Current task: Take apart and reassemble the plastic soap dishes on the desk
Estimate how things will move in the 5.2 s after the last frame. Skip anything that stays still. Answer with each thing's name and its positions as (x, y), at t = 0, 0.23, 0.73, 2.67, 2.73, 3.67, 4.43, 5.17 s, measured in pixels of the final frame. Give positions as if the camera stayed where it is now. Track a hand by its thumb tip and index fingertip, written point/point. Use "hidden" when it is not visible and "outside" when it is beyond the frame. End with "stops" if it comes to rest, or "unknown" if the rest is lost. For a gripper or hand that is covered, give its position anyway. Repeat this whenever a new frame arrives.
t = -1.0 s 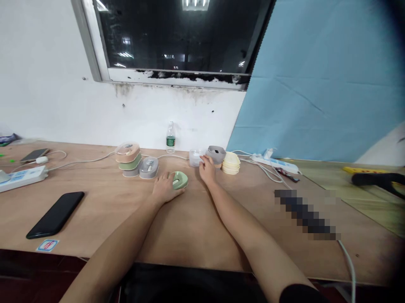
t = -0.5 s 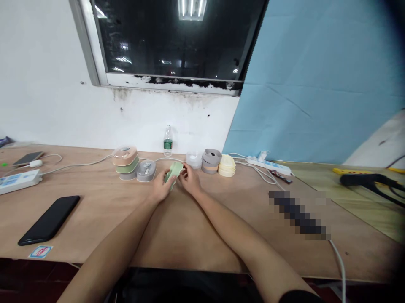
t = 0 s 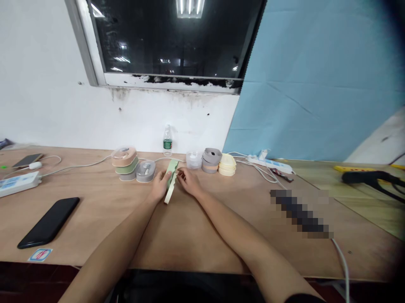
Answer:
green soap dish tray: (171, 170) (171, 170) (172, 172) (169, 165) (178, 157) (212, 150) stops
cream soap dish base: (171, 187) (171, 188) (220, 150) (229, 157) stops
gray soap dish tray: (146, 173) (146, 173) (146, 173) (146, 173) (146, 173) (156, 175) (158, 176) (160, 176)
clear soap dish lid: (146, 167) (146, 167) (146, 167) (146, 167) (146, 167) (156, 171) (166, 166) (193, 157)
left hand: (169, 171)/(170, 172) (169, 171)/(171, 172) (170, 171)/(172, 173) (164, 169)/(167, 166) (167, 171)/(165, 164) (165, 179)/(155, 170) unknown
right hand: (179, 175)/(177, 171) (177, 180)/(175, 172) (230, 155)/(228, 158) (180, 181)/(174, 181) (186, 174)/(181, 171) (219, 153)/(213, 149) (174, 188)/(171, 178) (197, 156)/(194, 153)

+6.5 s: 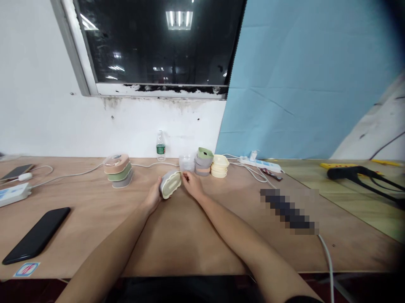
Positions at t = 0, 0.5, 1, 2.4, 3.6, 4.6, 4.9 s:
gray soap dish tray: (168, 183) (161, 178) (162, 179) (160, 176) (205, 151) stops
cream soap dish base: (171, 185) (175, 185) hidden (220, 159) stops
pink soap dish tray: (116, 165) (116, 165) (116, 165) (116, 165) (117, 163) (174, 189) (172, 191)
clear soap dish lid: (116, 160) (116, 160) (116, 160) (116, 160) (114, 159) (174, 183) (179, 182)
left hand: (161, 177)/(171, 179) (150, 174)/(164, 175) (151, 175)/(164, 175) (154, 175)/(163, 174) (127, 167)/(115, 159) (174, 197)/(171, 180) (170, 197)/(164, 176)

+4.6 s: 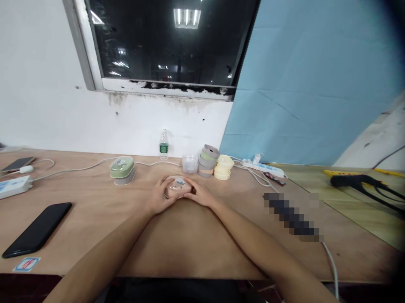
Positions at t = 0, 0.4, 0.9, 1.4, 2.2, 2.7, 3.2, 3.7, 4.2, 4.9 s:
pink soap dish tray: (178, 189) (176, 192) (175, 191) (174, 190) (170, 178) (163, 174) (165, 176) (165, 177) (172, 174) (210, 138)
clear soap dish lid: (178, 183) (183, 182) (190, 160) stops
cream soap dish base: hidden hidden hidden hidden (172, 185) (237, 144) (230, 158) (226, 162) (222, 163) (222, 163)
left hand: (177, 197)/(174, 180) (173, 197)/(168, 175) (172, 198)/(168, 178) (171, 196)/(169, 180) (161, 177)/(165, 180) (154, 173)/(158, 174) (157, 174)/(161, 175) (157, 174)/(162, 175) (161, 176)/(172, 177) (164, 181)/(164, 179)
right hand: (185, 197)/(183, 179) (191, 181)/(189, 180) (197, 153)/(194, 161) (193, 160)/(194, 168) (186, 183)/(186, 178) (238, 160)/(246, 155) (239, 161)/(248, 159) (231, 164)/(237, 161) (170, 197)/(168, 189) (215, 145)/(213, 144)

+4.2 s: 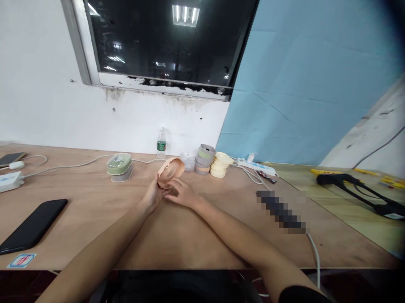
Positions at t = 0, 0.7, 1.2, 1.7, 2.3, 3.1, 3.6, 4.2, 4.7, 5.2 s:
pink soap dish tray: (170, 171) (208, 136) (207, 147) stops
green soap dish tray: (119, 166) (119, 166) (119, 166) (119, 164) (141, 168) (174, 189) (177, 195) (177, 193) (173, 187) (176, 177)
clear soap dish lid: (118, 161) (118, 161) (118, 161) (119, 160) (141, 163) (175, 183) (179, 176) (189, 153) (188, 156) (188, 156)
left hand: (159, 173)/(170, 173) (163, 178)/(162, 176) (159, 179)/(159, 175) (127, 167)/(109, 159) (144, 174)/(134, 165) (170, 197)/(169, 176) (170, 197)/(166, 171) (170, 198)/(169, 175) (167, 187)/(167, 179) (164, 177)/(167, 181)
right hand: (169, 193)/(166, 185) (212, 143)/(211, 142) (213, 148)/(211, 148) (197, 179)/(193, 179) (192, 185)/(189, 186) (188, 189)/(185, 181) (191, 174)/(194, 180) (196, 145)/(197, 150) (194, 167)/(194, 169) (187, 180)/(191, 178)

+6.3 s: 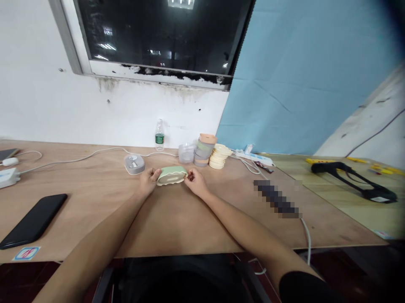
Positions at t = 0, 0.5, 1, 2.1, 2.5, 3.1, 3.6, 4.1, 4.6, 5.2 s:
green soap dish tray: (171, 173) (167, 166) (172, 178) (175, 177) (195, 169) (198, 169) (198, 169) (202, 170) stops
cream soap dish base: (171, 178) (203, 153) (232, 141) (225, 148) stops
gray soap dish tray: (134, 166) (134, 166) (134, 166) (134, 166) (137, 165) (153, 169) (166, 177) (173, 184) (175, 185) (170, 180)
clear soap dish lid: (134, 162) (134, 162) (134, 162) (134, 162) (136, 160) (153, 164) (166, 172) (173, 174) (183, 177) (194, 168)
left hand: (160, 169)/(156, 178) (159, 170)/(154, 173) (169, 183)/(164, 178) (172, 189)/(172, 175) (149, 171)/(142, 162) (151, 171)/(147, 170) (165, 181)/(160, 172) (167, 180)/(166, 172) (174, 188)/(175, 174) (173, 191)/(169, 179)
right hand: (186, 178)/(189, 177) (210, 164)/(214, 157) (235, 151)/(245, 148) (183, 186)/(180, 173) (199, 173)/(200, 171) (203, 173)/(199, 171) (196, 176)/(194, 171) (186, 185)/(185, 176) (195, 172)/(192, 171) (203, 166)/(202, 166)

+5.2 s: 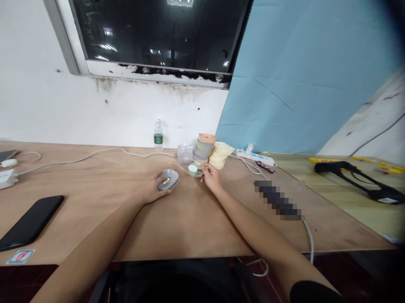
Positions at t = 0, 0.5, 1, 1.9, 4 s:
clear soap dish lid: (192, 168) (183, 136) (185, 145) (185, 149) (185, 149)
cream soap dish base: hidden hidden hidden (172, 179) (226, 146)
left hand: (171, 192)/(168, 180) (169, 191)/(167, 178) (169, 192)/(167, 179) (164, 174)/(168, 181) unknown
right hand: (202, 166)/(201, 166) (185, 146)/(191, 144) (184, 139)/(188, 140) (182, 178)/(182, 169) (183, 183)/(183, 169)

